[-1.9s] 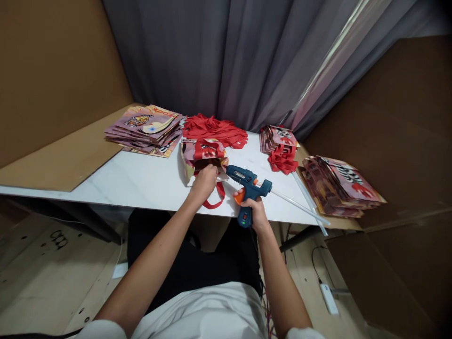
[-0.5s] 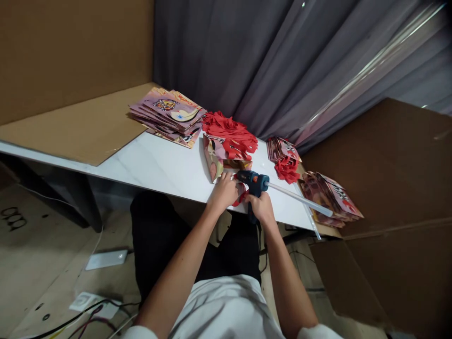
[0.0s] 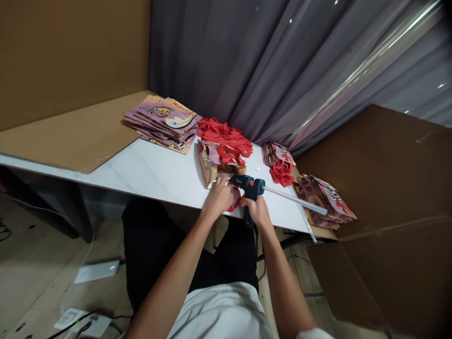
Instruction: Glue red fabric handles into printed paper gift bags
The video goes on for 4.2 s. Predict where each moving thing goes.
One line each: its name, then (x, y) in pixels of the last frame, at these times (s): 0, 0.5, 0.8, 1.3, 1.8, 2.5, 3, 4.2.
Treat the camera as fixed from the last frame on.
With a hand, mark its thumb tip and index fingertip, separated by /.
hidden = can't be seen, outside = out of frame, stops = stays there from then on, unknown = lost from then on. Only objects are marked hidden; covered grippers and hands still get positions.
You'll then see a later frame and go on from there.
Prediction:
left hand: (229, 192)/(233, 190) (229, 192)/(232, 191) (229, 192)/(232, 191) (228, 192)/(232, 184) (229, 190)/(231, 191) (235, 200)/(237, 199) stops

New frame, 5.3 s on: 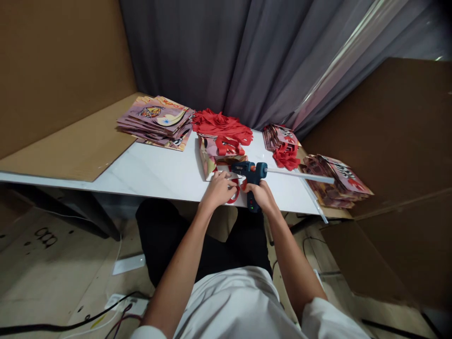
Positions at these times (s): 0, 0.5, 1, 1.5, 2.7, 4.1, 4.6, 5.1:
teal hot glue gun: (252, 174) (253, 180) (253, 179) (253, 176) (259, 169) (244, 182) (250, 181) (261, 181)
left hand: (234, 186)/(237, 190) (235, 187)/(238, 188) (235, 186)/(239, 188) (235, 187)/(238, 189) (234, 186)/(238, 189) (217, 196)/(218, 188) stops
right hand: (247, 188)/(244, 188) (247, 192)/(244, 192) (247, 192)/(245, 194) (249, 191)/(248, 193) (257, 183)/(254, 183) (241, 198)/(239, 197) (245, 196)/(245, 196) (256, 195)/(255, 196)

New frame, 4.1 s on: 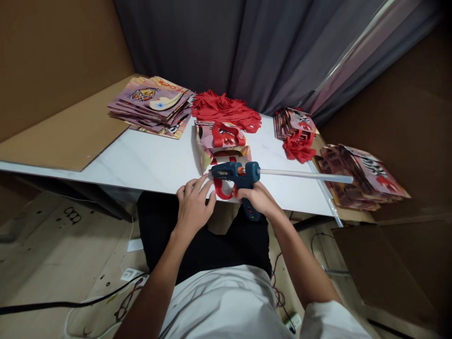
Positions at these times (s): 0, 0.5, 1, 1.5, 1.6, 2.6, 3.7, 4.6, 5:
teal hot glue gun: (242, 178) (248, 177) (262, 176) (270, 177) (271, 176) (284, 178) (284, 171) stops
left hand: (213, 191)/(215, 182) (213, 192)/(215, 182) (213, 191)/(214, 181) (213, 191)/(213, 181) (213, 191)/(213, 181) (213, 191)/(215, 182) (210, 190)/(212, 184) (223, 143)/(227, 145) unknown
right hand: (238, 195)/(236, 194) (243, 194)/(243, 193) (257, 192)/(256, 193) (264, 192)/(266, 194) (265, 192)/(264, 193) (283, 192)/(271, 185) (282, 171)/(284, 181) (226, 167)/(228, 164) (217, 168)/(221, 159)

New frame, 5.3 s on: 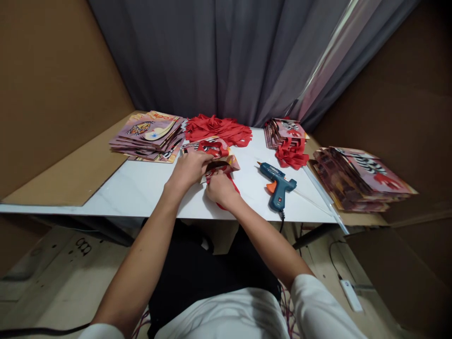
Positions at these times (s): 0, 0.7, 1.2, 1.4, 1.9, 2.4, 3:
left hand: (208, 162)/(215, 161) (210, 173)/(188, 145) (197, 173)/(192, 152) (208, 168)/(192, 153) (200, 162)/(188, 148) (198, 162)/(190, 150) (197, 170)/(191, 153)
right hand: (211, 184)/(211, 179) (213, 184)/(215, 172) (229, 171)/(232, 169) (223, 167)/(227, 158) (230, 163)/(230, 153) (229, 156)/(229, 156) (231, 167)/(230, 164)

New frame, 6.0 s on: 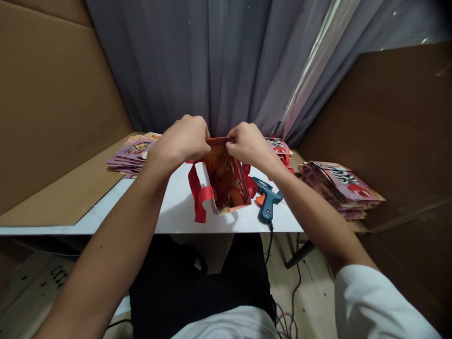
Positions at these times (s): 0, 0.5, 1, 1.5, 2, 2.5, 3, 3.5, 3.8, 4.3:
printed gift bag with red handles: (222, 177) (227, 184) (222, 180) (204, 189) (200, 182) (200, 184) stops
left hand: (207, 155)/(208, 152) (215, 151)/(223, 153) (220, 140)/(214, 129) (181, 191)/(189, 181) (197, 215)/(200, 203) (202, 215)/(200, 202) (202, 215)/(198, 203) (203, 215)/(200, 206) (203, 216)/(197, 204) (203, 216)/(194, 203)
right hand: (231, 147)/(226, 150) (233, 148)/(227, 152) (233, 145)/(229, 152) (223, 187)/(221, 183) (207, 209)/(206, 199) (206, 211)/(201, 202) (206, 209)/(204, 199) (209, 209)/(209, 201) (209, 209)/(211, 200) (208, 209)/(206, 201)

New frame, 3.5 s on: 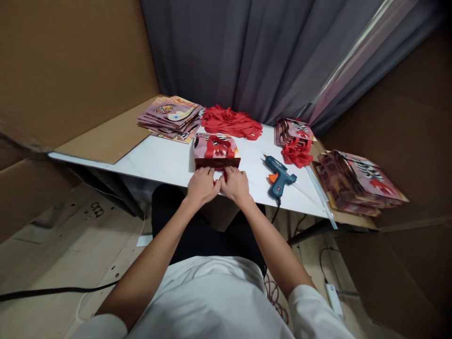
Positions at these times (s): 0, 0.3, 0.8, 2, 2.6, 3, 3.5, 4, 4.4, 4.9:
left hand: (217, 181)/(214, 173) (216, 181)/(212, 171) (216, 181)/(209, 169) (217, 183)/(215, 172) (208, 180)/(211, 169) (211, 175)/(215, 170) (206, 180)/(213, 170) (191, 152)/(189, 146) (205, 153)/(197, 141) (207, 160)/(209, 160)
right hand: (223, 177)/(223, 170) (222, 176)/(225, 170) (222, 176)/(220, 169) (221, 179)/(216, 173) (232, 181)/(233, 175) (228, 186)/(227, 203) (221, 176)/(221, 168) (249, 154)/(253, 150) (233, 155)/(234, 147) (216, 183)/(214, 190)

